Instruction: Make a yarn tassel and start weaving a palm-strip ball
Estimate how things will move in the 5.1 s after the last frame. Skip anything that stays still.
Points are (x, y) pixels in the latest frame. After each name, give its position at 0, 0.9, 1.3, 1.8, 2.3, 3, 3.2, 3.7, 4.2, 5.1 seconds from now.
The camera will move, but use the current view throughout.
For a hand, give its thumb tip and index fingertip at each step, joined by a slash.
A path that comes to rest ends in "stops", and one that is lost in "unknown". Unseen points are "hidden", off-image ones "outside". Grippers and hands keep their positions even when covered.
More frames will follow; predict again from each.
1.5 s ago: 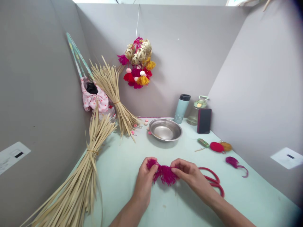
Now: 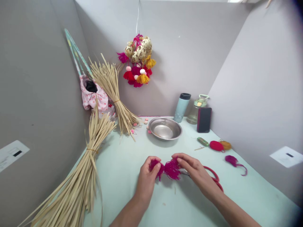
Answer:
magenta yarn tassel: (166, 168) (167, 170) (169, 167) (169, 171) (168, 172) (169, 172) (169, 172) (168, 177) (171, 178) (168, 186)
left hand: (162, 162)/(160, 163) (165, 165)/(164, 168) (157, 159)/(158, 160) (159, 160)/(160, 168) (163, 165)/(160, 168) (162, 168)/(162, 165) (164, 171)/(165, 169) (161, 163)/(162, 167) (167, 167)/(166, 172) (171, 172)/(171, 180)
right hand: (177, 157)/(172, 159) (174, 160)/(169, 160) (171, 165)/(170, 167) (175, 159)/(170, 167) (169, 168)/(171, 169) (171, 167)/(172, 168) (170, 168)/(172, 170) (168, 172)/(169, 176) (170, 168)/(170, 174) (179, 161)/(173, 156)

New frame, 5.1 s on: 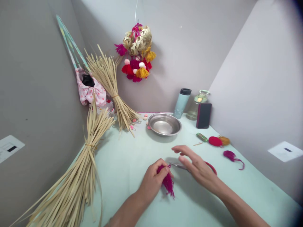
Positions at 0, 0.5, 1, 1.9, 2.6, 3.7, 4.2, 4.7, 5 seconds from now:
magenta yarn tassel: (167, 180) (179, 159) (175, 160) (168, 162) (172, 161) (177, 164) (173, 163) (174, 172) (177, 172)
left hand: (170, 166)/(170, 174) (165, 165)/(167, 166) (171, 175)/(177, 164) (168, 160)/(176, 174) (154, 157)/(155, 157) (171, 172)/(174, 179) (170, 170)/(171, 176) (172, 178)/(173, 186) (169, 179)/(174, 185)
right hand: (178, 156)/(172, 151) (186, 145)/(186, 155) (172, 168)/(176, 181) (175, 161)/(174, 165) (178, 152)/(179, 160) (182, 152)/(179, 145) (180, 156)/(176, 144) (175, 168)/(168, 157) (183, 154)/(178, 149)

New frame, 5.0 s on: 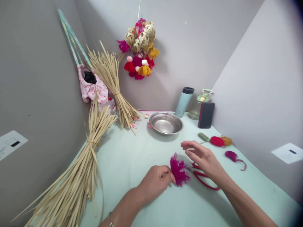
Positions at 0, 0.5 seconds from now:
left hand: (170, 177)/(175, 184) (167, 174)/(170, 180)
right hand: (185, 153)/(180, 148) (182, 156)/(180, 141)

